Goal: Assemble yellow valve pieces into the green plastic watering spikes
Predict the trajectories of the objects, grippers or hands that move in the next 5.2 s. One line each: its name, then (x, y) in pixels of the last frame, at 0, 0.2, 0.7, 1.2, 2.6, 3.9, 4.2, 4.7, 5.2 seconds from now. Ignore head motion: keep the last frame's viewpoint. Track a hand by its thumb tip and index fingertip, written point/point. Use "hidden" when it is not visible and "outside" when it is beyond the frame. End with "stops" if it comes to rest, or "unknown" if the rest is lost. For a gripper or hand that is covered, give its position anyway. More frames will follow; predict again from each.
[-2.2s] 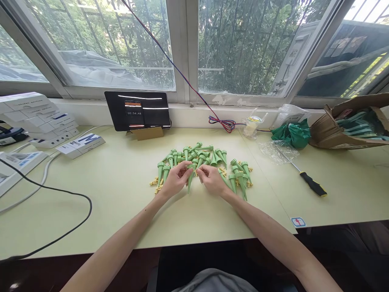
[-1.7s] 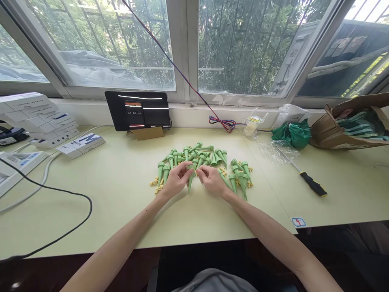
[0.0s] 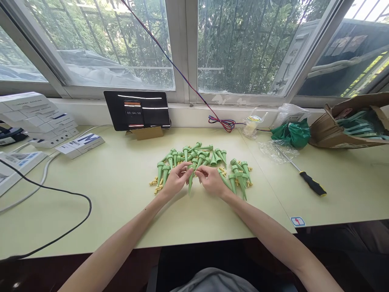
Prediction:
green plastic watering spike: (191, 178) (190, 178) (191, 178) (189, 175) (199, 207) (199, 199) (200, 191) stops
yellow valve piece: (195, 172) (195, 172) (195, 172) (194, 169) (206, 212) (205, 196) (202, 185) stops
left hand: (194, 169)/(194, 167) (195, 170)/(194, 167) (195, 170)/(194, 167) (190, 165)/(190, 163) (206, 218)/(211, 207) (207, 189)/(203, 192) (202, 179)/(195, 188) (200, 182)/(198, 185) (191, 171)/(191, 177)
right hand: (195, 171)/(199, 179) (195, 171)/(199, 179) (196, 171)/(200, 180) (197, 166)/(196, 175) (188, 169)/(183, 170) (184, 168)/(184, 171) (200, 165)/(199, 169) (203, 170)/(203, 173) (203, 171)/(202, 174)

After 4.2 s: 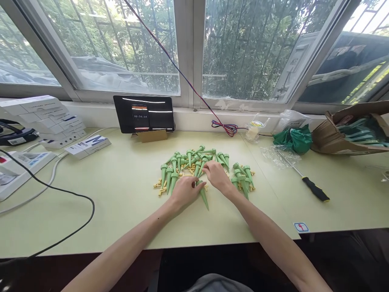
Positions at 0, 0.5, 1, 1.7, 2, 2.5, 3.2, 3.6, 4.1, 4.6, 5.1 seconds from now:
green plastic watering spike: (203, 194) (201, 195) (201, 194) (201, 195) (200, 194) (194, 179) (194, 177) (194, 179) (195, 179) (195, 177) (194, 175)
yellow valve piece: (205, 188) (205, 190) (206, 190) (206, 191) (204, 189) (199, 172) stops
left hand: (205, 182)/(198, 190) (204, 185)/(201, 188) (194, 173)/(194, 179) (204, 184)/(200, 184) (203, 184)/(201, 186) (196, 169)/(196, 170) (194, 168)/(194, 169) (195, 168)/(194, 170) (196, 170)/(196, 171) (198, 172)/(197, 167) (199, 174)/(197, 167)

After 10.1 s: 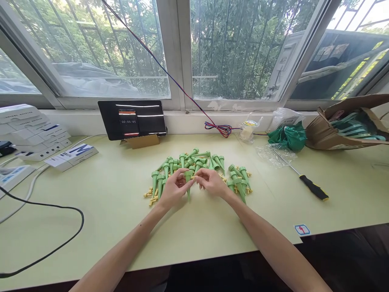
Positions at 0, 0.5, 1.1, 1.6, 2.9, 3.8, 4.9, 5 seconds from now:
green plastic watering spike: (188, 181) (188, 181) (188, 181) (188, 181) (199, 196) (202, 198) hidden hidden
yellow valve piece: (193, 178) (193, 179) (194, 179) (194, 178) (204, 188) hidden hidden hidden
left hand: (194, 180)/(190, 174) (194, 181)/(190, 174) (194, 181)/(191, 174) (195, 181)/(190, 173) (199, 186)/(199, 188) (184, 181)/(187, 182) (185, 181)/(189, 182) (187, 183)/(190, 184)
right hand: (194, 178)/(196, 181) (194, 178)/(195, 181) (195, 178)/(197, 182) (195, 175)/(198, 182) (198, 171)/(199, 178) (193, 191)/(193, 186) (202, 184)/(201, 182) (199, 183)/(197, 182)

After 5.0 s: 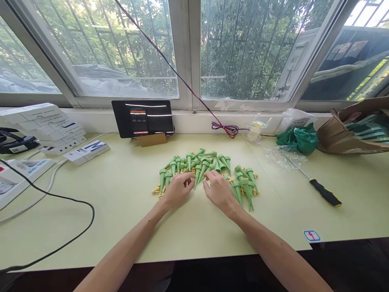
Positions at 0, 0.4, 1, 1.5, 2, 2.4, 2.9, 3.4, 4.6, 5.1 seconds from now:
green plastic watering spike: (198, 174) (198, 174) (198, 174) (198, 172) (201, 169) (205, 171) (197, 179) (181, 174) (183, 177) (185, 179)
left hand: (193, 181)/(196, 182) (194, 184)/(193, 187) (193, 185)/(192, 190) (193, 184)/(193, 188) (196, 176)/(194, 183) (203, 185)/(199, 190) (196, 174)/(195, 171) (181, 161)/(183, 161) (184, 165)/(187, 167) (187, 166)/(189, 167)
right hand: (205, 181)/(203, 180) (199, 188)/(197, 191) (200, 188)/(198, 190) (199, 187)/(196, 181) (198, 180)/(197, 176) (203, 172)/(206, 178) (194, 184)/(195, 183) (192, 192)/(187, 185) (194, 190)/(194, 191) (195, 186)/(195, 190)

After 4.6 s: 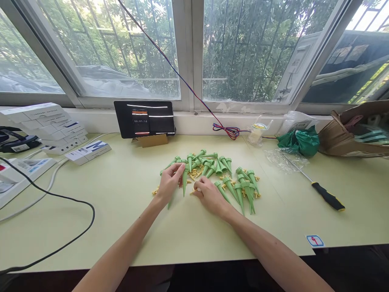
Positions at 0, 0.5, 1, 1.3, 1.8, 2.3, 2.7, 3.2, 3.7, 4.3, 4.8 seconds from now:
green plastic watering spike: (184, 178) (186, 180) (188, 182) (189, 184) (191, 185) (191, 186) (191, 187) stops
yellow valve piece: (192, 192) (194, 187) (196, 180) (195, 180) (195, 179) (196, 179) (197, 180) stops
left hand: (185, 166)/(188, 169) (188, 168)/(190, 168) (192, 171)/(191, 170) (193, 173)/(192, 173) (194, 175)/(191, 173) (195, 176)/(194, 173) (196, 177)/(195, 175) stops
right hand: (195, 192)/(194, 192) (196, 187)/(196, 191) (198, 180)/(198, 186) (198, 179)/(198, 186) (197, 180)/(194, 182) (199, 180)/(195, 182) (199, 180)/(199, 189) (200, 178)/(201, 189) (200, 179)/(201, 190) stops

